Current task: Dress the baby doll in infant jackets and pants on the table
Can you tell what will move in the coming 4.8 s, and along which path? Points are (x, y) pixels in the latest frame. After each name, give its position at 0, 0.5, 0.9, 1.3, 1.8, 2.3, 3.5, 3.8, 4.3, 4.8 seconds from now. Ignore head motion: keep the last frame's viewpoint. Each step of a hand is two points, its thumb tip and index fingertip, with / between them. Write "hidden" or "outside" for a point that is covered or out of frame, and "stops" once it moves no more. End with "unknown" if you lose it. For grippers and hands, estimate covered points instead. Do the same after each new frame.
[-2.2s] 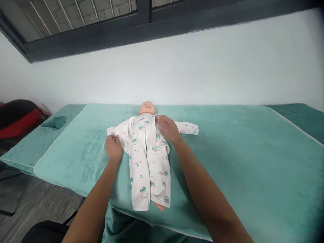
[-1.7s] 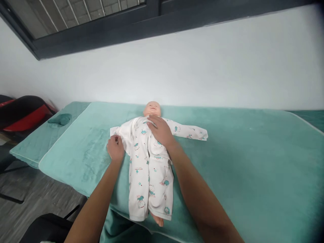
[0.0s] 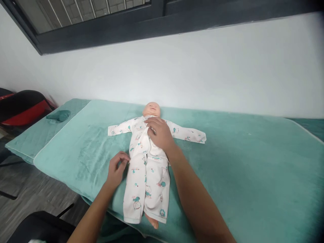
left hand: (126, 158)/(128, 162) (147, 115)/(151, 117) (149, 113)/(151, 119) (150, 115)/(152, 116) (147, 113)/(149, 114) (149, 114)/(150, 115) (151, 116)/(150, 118) stops
right hand: (151, 128)/(145, 130) (161, 121)/(156, 119) (149, 119)/(152, 122) (153, 118)/(153, 121) (150, 118)/(153, 120) (155, 115)/(154, 116) (155, 119)/(153, 119) (154, 119)/(151, 119) (155, 119)/(150, 121) (153, 120)/(153, 123)

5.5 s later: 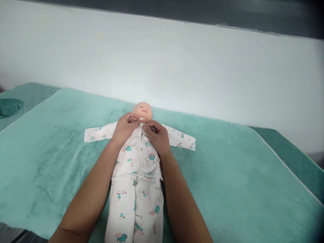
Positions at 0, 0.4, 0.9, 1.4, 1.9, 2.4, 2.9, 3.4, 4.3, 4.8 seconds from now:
left hand: (141, 122)/(140, 119) (141, 122)/(140, 119) (141, 121)/(142, 120) (140, 124)/(141, 119) (140, 124)/(143, 119) (139, 123)/(143, 120) (138, 118)/(139, 119) (140, 131)/(138, 136) (141, 133)/(138, 135) (142, 133)/(140, 130)
right hand: (145, 127)/(144, 129) (144, 129)/(146, 125) (143, 130)/(146, 119) (142, 130)/(144, 119) (144, 128)/(143, 120) (146, 128)/(145, 120) (151, 124)/(150, 120) (139, 137)/(144, 141) (141, 135)/(142, 135) (139, 141)/(141, 137)

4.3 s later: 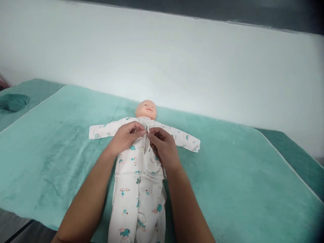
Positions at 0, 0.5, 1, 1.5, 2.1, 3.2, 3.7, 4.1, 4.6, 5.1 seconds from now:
left hand: (146, 131)/(143, 133) (147, 131)/(146, 128) (145, 134)/(145, 130) (143, 151)/(140, 151) (143, 154)/(141, 155) (146, 152)/(139, 158) (145, 154)/(137, 157) (149, 155)/(145, 159) (145, 154)/(135, 158) (143, 153)/(137, 158)
right hand: (147, 133)/(148, 133) (144, 139)/(146, 135) (149, 133)/(149, 135) (145, 154)/(154, 158) (145, 145)/(152, 155) (147, 149)/(148, 155) (144, 157)/(148, 154) (144, 159)/(149, 153) (146, 157)/(148, 152) (146, 157)/(147, 152)

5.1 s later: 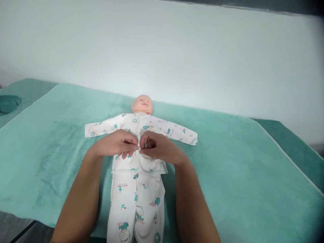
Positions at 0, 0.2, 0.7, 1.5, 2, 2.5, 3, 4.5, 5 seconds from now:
left hand: (139, 148)/(133, 153) (139, 148)/(133, 152) (138, 149)/(134, 152) (137, 149)/(136, 152) (134, 152)/(132, 155) (133, 151)/(132, 153) (134, 151)/(133, 153) (138, 148)/(139, 152) (138, 151)/(137, 151)
right hand: (142, 152)/(143, 147) (140, 152)/(143, 147) (139, 153)/(143, 147) (139, 152)/(143, 148) (139, 151)/(143, 148) (139, 151)/(142, 147) (139, 151)/(142, 147) (144, 146)/(143, 151) (144, 147)/(142, 153)

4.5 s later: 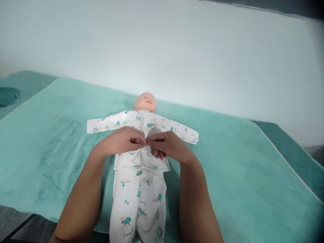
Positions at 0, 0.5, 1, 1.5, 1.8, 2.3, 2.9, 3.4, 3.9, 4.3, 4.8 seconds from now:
left hand: (143, 145)/(143, 150) (142, 148)/(141, 148) (143, 141)/(137, 147) (146, 146)/(140, 150) (144, 145)/(136, 150) (141, 146)/(138, 148) (140, 146)/(140, 150) (143, 142)/(142, 145) (147, 145)/(144, 147) (147, 147)/(143, 147) (141, 148)/(141, 145)

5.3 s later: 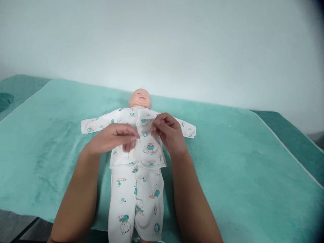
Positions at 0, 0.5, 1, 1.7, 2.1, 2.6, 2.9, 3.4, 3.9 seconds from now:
left hand: (136, 138)/(139, 139) (130, 137)/(132, 137) (94, 133)/(92, 122) (83, 126)/(80, 117) (77, 120)/(79, 111) (76, 120)/(78, 115) (73, 126)/(76, 120) (75, 135)/(72, 126) (75, 135)/(72, 126)
right hand: (153, 121)/(153, 125) (143, 161)/(150, 139) (187, 148)/(191, 139) (197, 124)/(199, 122) (198, 122)/(199, 118) (193, 125)/(192, 124) (193, 126)/(190, 121) (181, 156)/(185, 143) (148, 230)/(148, 229)

